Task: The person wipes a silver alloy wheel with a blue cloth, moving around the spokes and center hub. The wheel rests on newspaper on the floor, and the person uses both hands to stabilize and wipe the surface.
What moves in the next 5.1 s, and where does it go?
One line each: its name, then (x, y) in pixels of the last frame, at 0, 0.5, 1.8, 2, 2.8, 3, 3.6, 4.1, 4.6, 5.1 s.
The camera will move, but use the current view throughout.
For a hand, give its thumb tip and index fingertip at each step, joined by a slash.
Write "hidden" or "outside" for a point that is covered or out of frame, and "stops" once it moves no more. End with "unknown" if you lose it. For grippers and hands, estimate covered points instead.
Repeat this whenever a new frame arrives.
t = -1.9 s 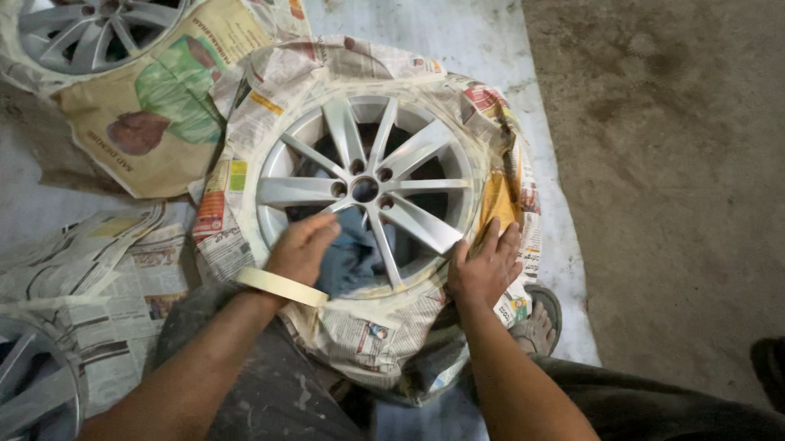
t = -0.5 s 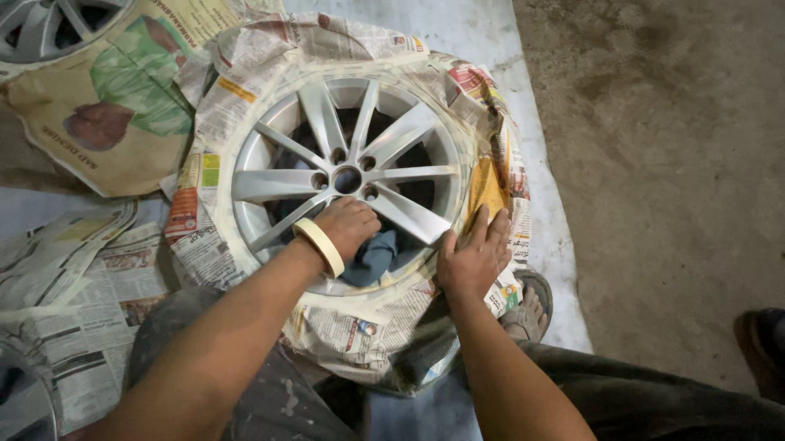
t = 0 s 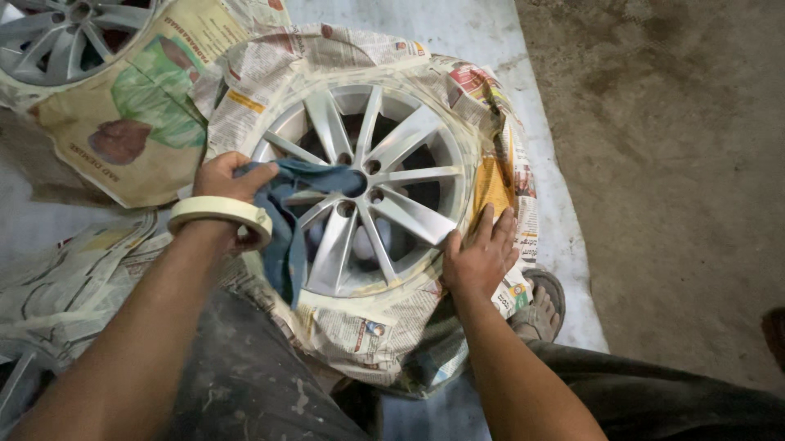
blue cloth: (288, 211) (327, 198) (322, 184) (322, 185) (324, 179) (339, 191) (341, 196) (361, 244) (363, 278) (475, 235)
left hand: (273, 171)/(261, 175) (379, 253)/(385, 230) (370, 195)/(366, 181) (374, 197)/(373, 187) (358, 190)/(356, 181) (377, 232)/(373, 216) (377, 219)/(368, 194) (398, 294)/(400, 277) (338, 258)/(351, 239) (302, 260)/(266, 206)
right hand: (455, 232)/(492, 205) (455, 233)/(491, 204) (455, 234)/(491, 204) (454, 233)/(492, 203) (456, 232)/(493, 203) (455, 233)/(492, 203) (454, 234)/(491, 205) (454, 233)/(491, 204) (434, 216)/(453, 202) (481, 221)/(472, 206)

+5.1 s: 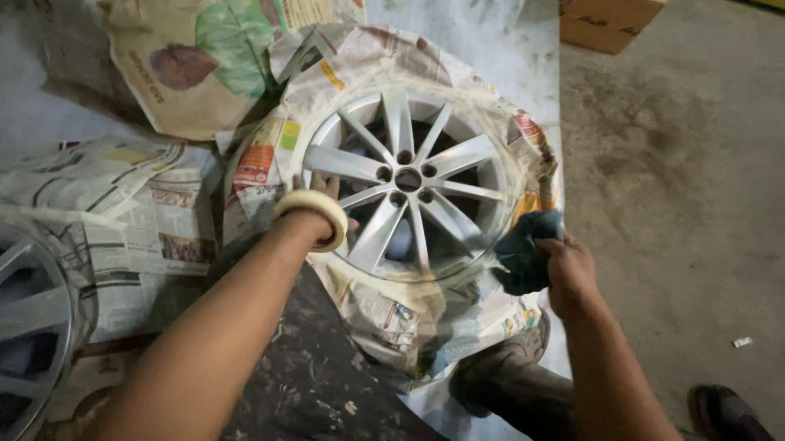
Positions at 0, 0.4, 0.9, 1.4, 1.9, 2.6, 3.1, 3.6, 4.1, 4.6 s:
blue cloth: (526, 251) (433, 248) (441, 231) (440, 241) (451, 255) (446, 258) (438, 272) (408, 270) (406, 247) (404, 243)
left hand: (357, 231)/(337, 172) (355, 267)/(346, 185) (358, 265)/(349, 182) (358, 266)/(349, 183) (361, 265)/(348, 184) (361, 267)/(348, 184) (359, 266)/(347, 183) (349, 246)/(348, 182) stops
right hand: (538, 240)/(528, 226) (427, 305)/(424, 266) (404, 274)/(407, 245) (426, 287)/(418, 270) (387, 283)/(386, 265) (389, 293)/(387, 267) (455, 266)/(449, 268) (365, 258)/(377, 251) (381, 227)/(388, 220) (375, 223)/(407, 217)

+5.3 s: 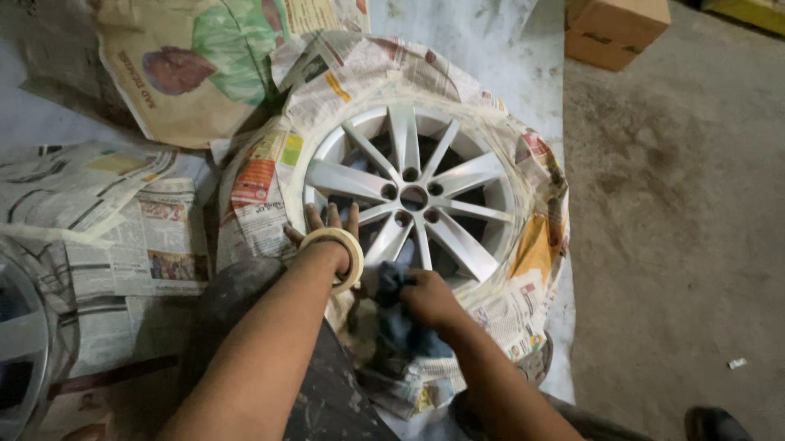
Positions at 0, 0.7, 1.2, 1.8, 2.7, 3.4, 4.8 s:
blue cloth: (402, 314) (415, 291) (418, 268) (415, 235) (437, 256) (414, 276) (509, 263)
left hand: (360, 276)/(354, 202) (360, 283)/(351, 203) (364, 288)/(352, 205) (361, 282)/(352, 201) (361, 286)/(350, 206) (389, 255)/(352, 204) (386, 251)/(352, 209)
right hand: (408, 292)/(405, 288) (406, 230)/(413, 226) (442, 202)/(444, 202) (408, 252)/(408, 218) (455, 237)/(447, 226) (375, 317)/(361, 279) (504, 234)/(525, 210)

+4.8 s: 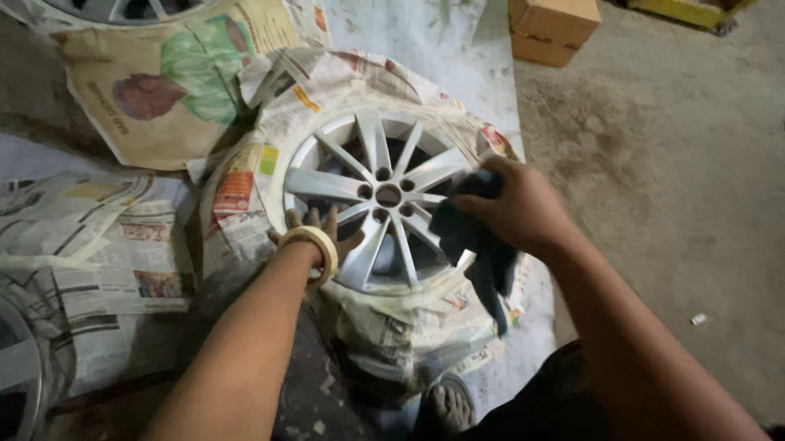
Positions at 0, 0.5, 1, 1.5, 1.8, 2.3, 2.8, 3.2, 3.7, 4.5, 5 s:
blue cloth: (476, 235) (454, 280) (464, 287) (464, 287) (464, 287) (464, 287) (464, 287) (464, 287) (431, 293) (453, 192) (479, 217)
left hand: (367, 242)/(332, 208) (376, 220)/(334, 188) (417, 108)/(437, 99) (552, 147)/(545, 119) (510, 200)/(508, 182) (434, 183)/(426, 174) (400, 157)/(393, 158) (394, 86)/(380, 80) (403, 185)/(391, 182) (387, 181)/(377, 172) (338, 282)/(334, 262)
right hand: (467, 207)/(483, 186) (402, 277)/(410, 258) (451, 325)/(377, 299) (471, 302)/(386, 311) (434, 352)/(371, 376) (424, 305)/(419, 284) (408, 302)/(373, 274) (381, 377)/(310, 368) (445, 302)/(443, 262) (496, 183)/(492, 191) (496, 186)/(495, 196)

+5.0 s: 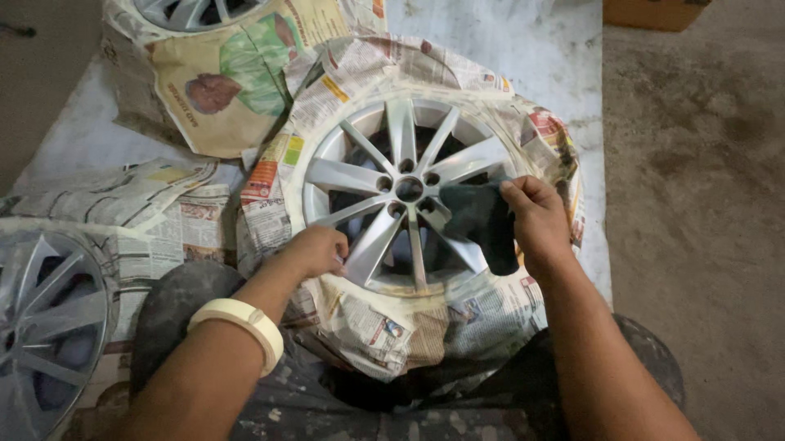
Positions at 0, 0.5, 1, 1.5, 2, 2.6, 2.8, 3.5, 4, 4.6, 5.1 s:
blue cloth: (478, 220) (479, 226) (484, 206) (437, 199) (410, 218) (407, 221) (407, 220) (408, 218) (473, 237) (500, 244) (509, 241)
left hand: (340, 275)/(340, 255) (343, 276)/(341, 255) (442, 207)/(446, 216) (416, 166)/(414, 160) (340, 278)/(376, 224) (347, 274)/(370, 226) (351, 277)/(372, 224) (371, 256)/(375, 222) (493, 272)/(490, 249) (513, 235)/(487, 230) (496, 255)/(502, 242)
right hand: (506, 184)/(504, 197) (504, 190)/(502, 202) (482, 215)/(481, 218) (532, 184)/(525, 193) (517, 187)/(512, 192) (506, 192)/(502, 197) (504, 193)/(500, 200) (516, 195)/(511, 200) (579, 184)/(572, 189) (559, 185)/(552, 187) (542, 165)/(535, 167)

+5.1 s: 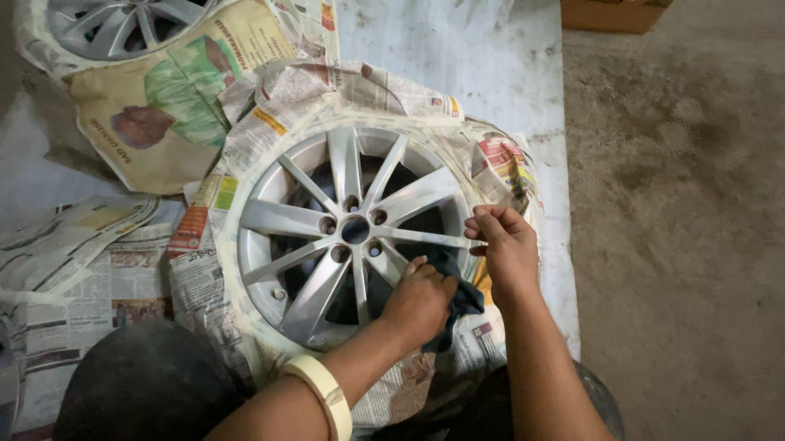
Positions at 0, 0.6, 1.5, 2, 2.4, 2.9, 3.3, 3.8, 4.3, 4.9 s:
blue cloth: (454, 294) (404, 274) (451, 221) (428, 282) (431, 260) (427, 281) (432, 273) (528, 271) (459, 279) (384, 274)
left hand: (443, 308)/(448, 293) (399, 265)/(414, 259) (372, 233)/(365, 218) (323, 282)/(289, 253) (318, 281)/(283, 253) (316, 282)/(283, 253) (316, 282)/(281, 254) (317, 284)/(283, 254) (323, 278)/(290, 250) (322, 279)/(288, 249)
right hand: (482, 213)/(476, 214) (467, 207)/(461, 208) (454, 216)/(448, 217) (448, 323)/(435, 282) (446, 287)/(453, 281) (442, 314)/(444, 308) (447, 305)/(455, 313) (542, 308)/(550, 290) (449, 335)/(438, 286) (383, 247)/(398, 247)

